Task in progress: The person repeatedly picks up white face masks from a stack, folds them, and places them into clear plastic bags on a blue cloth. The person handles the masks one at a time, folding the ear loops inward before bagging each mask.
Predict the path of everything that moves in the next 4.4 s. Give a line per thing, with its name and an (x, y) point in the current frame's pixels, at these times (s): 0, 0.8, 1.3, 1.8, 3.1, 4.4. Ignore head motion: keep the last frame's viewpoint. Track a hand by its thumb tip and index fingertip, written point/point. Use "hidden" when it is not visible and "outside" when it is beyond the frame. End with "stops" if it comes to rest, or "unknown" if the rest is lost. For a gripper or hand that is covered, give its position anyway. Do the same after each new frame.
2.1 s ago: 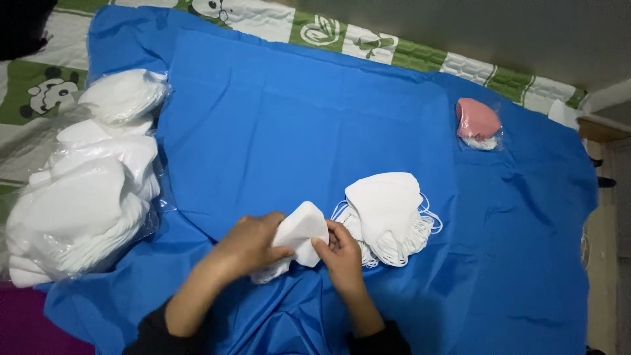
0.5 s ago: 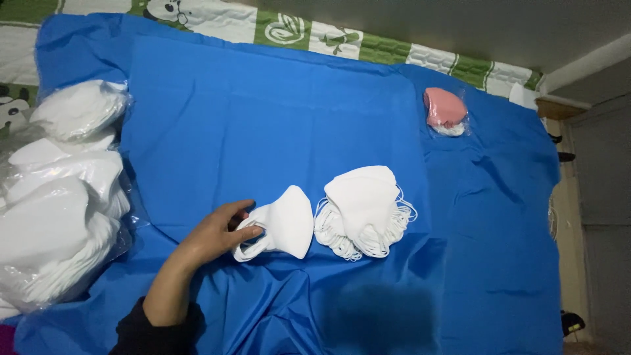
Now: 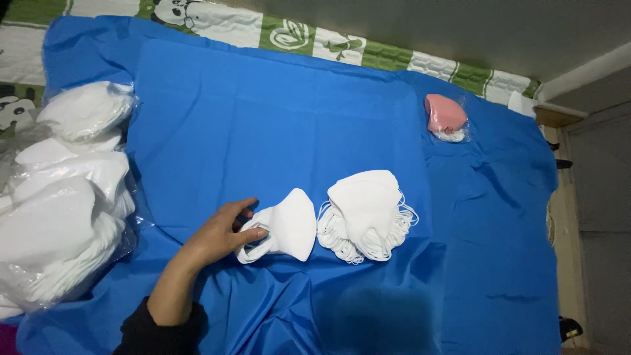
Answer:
small stack of white masks: (287, 228) (285, 225) (278, 231) (278, 231) (276, 229) (267, 222)
clear plastic bag: hidden (519, 319) (338, 188) (267, 145) (225, 148) (251, 165)
left hand: (267, 231)/(252, 202) (266, 229)/(251, 199) (278, 222)/(286, 186) (231, 190)/(231, 169) (220, 172)/(219, 174) (254, 208)/(255, 204)

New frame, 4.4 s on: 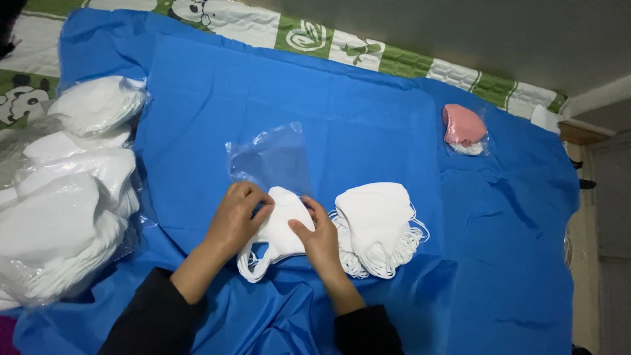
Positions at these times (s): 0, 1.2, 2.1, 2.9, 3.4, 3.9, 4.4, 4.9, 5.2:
small stack of white masks: (283, 225) (277, 218) (295, 191) (295, 186) (289, 183) (286, 184) (280, 175) (282, 176) (287, 175)
clear plastic bag: (269, 166) (282, 175) (287, 174) (289, 178) (285, 179) (284, 179) (282, 178) (281, 183) (286, 181)
left hand: (270, 209)/(271, 205) (266, 212)/(262, 198) (261, 216)/(261, 196) (279, 230)/(286, 215) (284, 240)/(290, 236) (286, 236)/(293, 225) (274, 242)/(286, 226) (246, 219)/(246, 176) (277, 211)/(276, 177)
right hand: (289, 223)/(304, 201) (292, 249)/(284, 219) (305, 204)/(282, 182) (298, 195)/(279, 169) (293, 197)/(270, 167) (297, 202)/(274, 173) (280, 195)/(269, 168) (293, 227)/(282, 205) (284, 212)/(287, 179)

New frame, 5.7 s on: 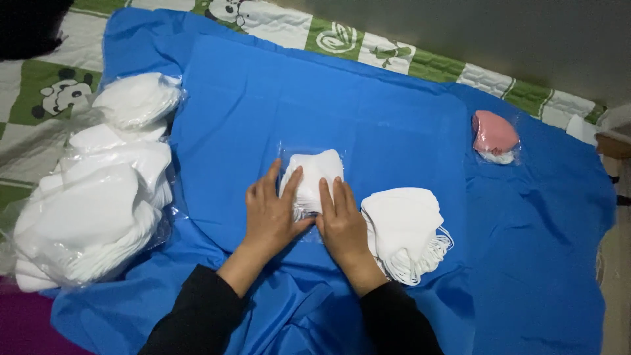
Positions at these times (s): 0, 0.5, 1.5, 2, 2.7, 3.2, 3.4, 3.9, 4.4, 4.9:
small stack of white masks: (313, 178) (317, 181) (318, 185) (320, 186) (317, 188) (316, 188) (315, 188) (294, 203) (277, 233) (66, 226)
clear plastic bag: (312, 184) (315, 187) (317, 186) (319, 191) (317, 188) (316, 187) (316, 187) (292, 202) (274, 231) (63, 226)
left hand: (308, 218)/(303, 170) (294, 193)/(309, 173) (295, 223)/(296, 194) (292, 204)/(287, 202) (287, 215)/(285, 214) (285, 207)/(277, 198) (286, 205)/(270, 172) (279, 228)/(283, 212) (249, 269)/(260, 242) (69, 283)/(64, 245)
right hand: (326, 207)/(322, 179) (324, 208)/(314, 186) (323, 243)/(310, 224) (322, 243)/(313, 230) (331, 224)/(324, 221) (330, 216)/(334, 218) (333, 215)/(339, 210) (324, 226)/(334, 209) (314, 255)/(315, 254) (301, 250)/(293, 239)

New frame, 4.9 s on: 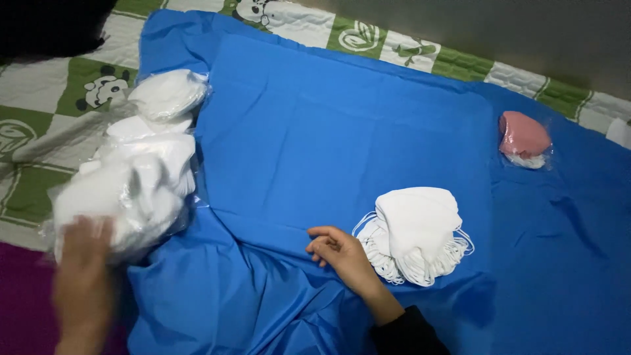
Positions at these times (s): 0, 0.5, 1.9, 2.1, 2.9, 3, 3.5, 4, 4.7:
small stack of white masks: (99, 207) (114, 224) (116, 238) stops
clear plastic bag: (97, 207) (112, 224) (116, 238) stops
large pile of loose white masks: (415, 232) (415, 232) (423, 214) (419, 216) (418, 210) (418, 209) (425, 214) (441, 211) (441, 214)
left hand: (98, 260)/(96, 224) (127, 289)/(132, 255) (398, 223)/(407, 193) (377, 232)/(385, 193) (362, 209)/(352, 168) (362, 207)/(352, 167) (362, 216)/(351, 172) (362, 250)/(368, 192) (379, 222)/(383, 198)
right hand: (315, 245)/(308, 233) (309, 251)/(305, 239) (426, 212)/(464, 197) (429, 214)/(466, 194) (431, 202)/(465, 185) (431, 202)/(465, 185) (434, 209)/(479, 186) (385, 243)/(404, 226) (457, 228)/(488, 209)

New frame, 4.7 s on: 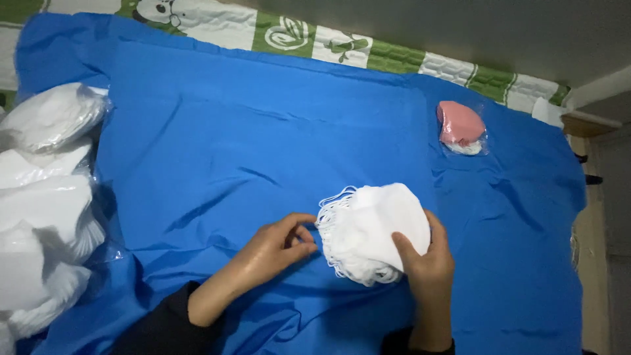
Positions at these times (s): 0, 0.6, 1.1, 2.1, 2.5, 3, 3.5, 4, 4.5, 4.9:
large pile of loose white masks: (373, 233) (353, 243) stops
white face mask: hidden (394, 226) (365, 236) (267, 200) (268, 200) (271, 200) (271, 200) (271, 200) (271, 200) hidden
white face mask: hidden hidden hidden hidden hidden (378, 229) (375, 229) (373, 229) (254, 251) (231, 209)
left hand: (312, 251)/(315, 222) (291, 248)/(294, 220) (286, 295)/(289, 276) (220, 194)/(220, 182) (219, 198)/(217, 178) (245, 188)/(243, 170) (270, 205)/(272, 186) (275, 212)/(278, 195) (289, 242)/(287, 176) (235, 194)/(237, 178)
right hand: (393, 241)/(420, 215) (399, 242)/(431, 215) (380, 247)/(402, 209) (286, 209)/(281, 191) (292, 213)/(289, 187) (399, 239)/(434, 218) (399, 240)/(425, 216) (397, 241)/(428, 212) (343, 249)/(350, 212) (298, 219)/(299, 192)

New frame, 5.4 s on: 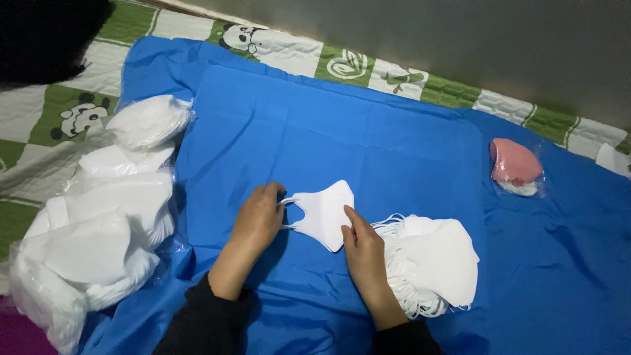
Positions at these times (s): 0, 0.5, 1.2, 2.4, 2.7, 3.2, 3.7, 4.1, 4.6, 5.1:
white face mask: hidden hidden (445, 254) (339, 226) (333, 215) (328, 215) stops
white face mask: hidden hidden hidden hidden hidden hidden hidden hidden (442, 252) (393, 270)
left hand: (279, 207)/(280, 191) (279, 208)/(279, 201) (312, 202)/(314, 194) (311, 212)/(312, 202) (287, 208)/(289, 195) (281, 207)/(282, 193) (280, 209)/(281, 197) (309, 203)/(308, 190) (347, 249)/(349, 244) (366, 274)/(361, 213)
right hand: (344, 228)/(346, 205) (343, 230)/(346, 209) (436, 268)/(472, 247) (361, 243)/(372, 210) (358, 226)/(358, 204) (348, 225)/(349, 205) (347, 227)/(347, 208) (432, 250)/(452, 228) (445, 265)/(478, 247) (416, 266)/(415, 259)

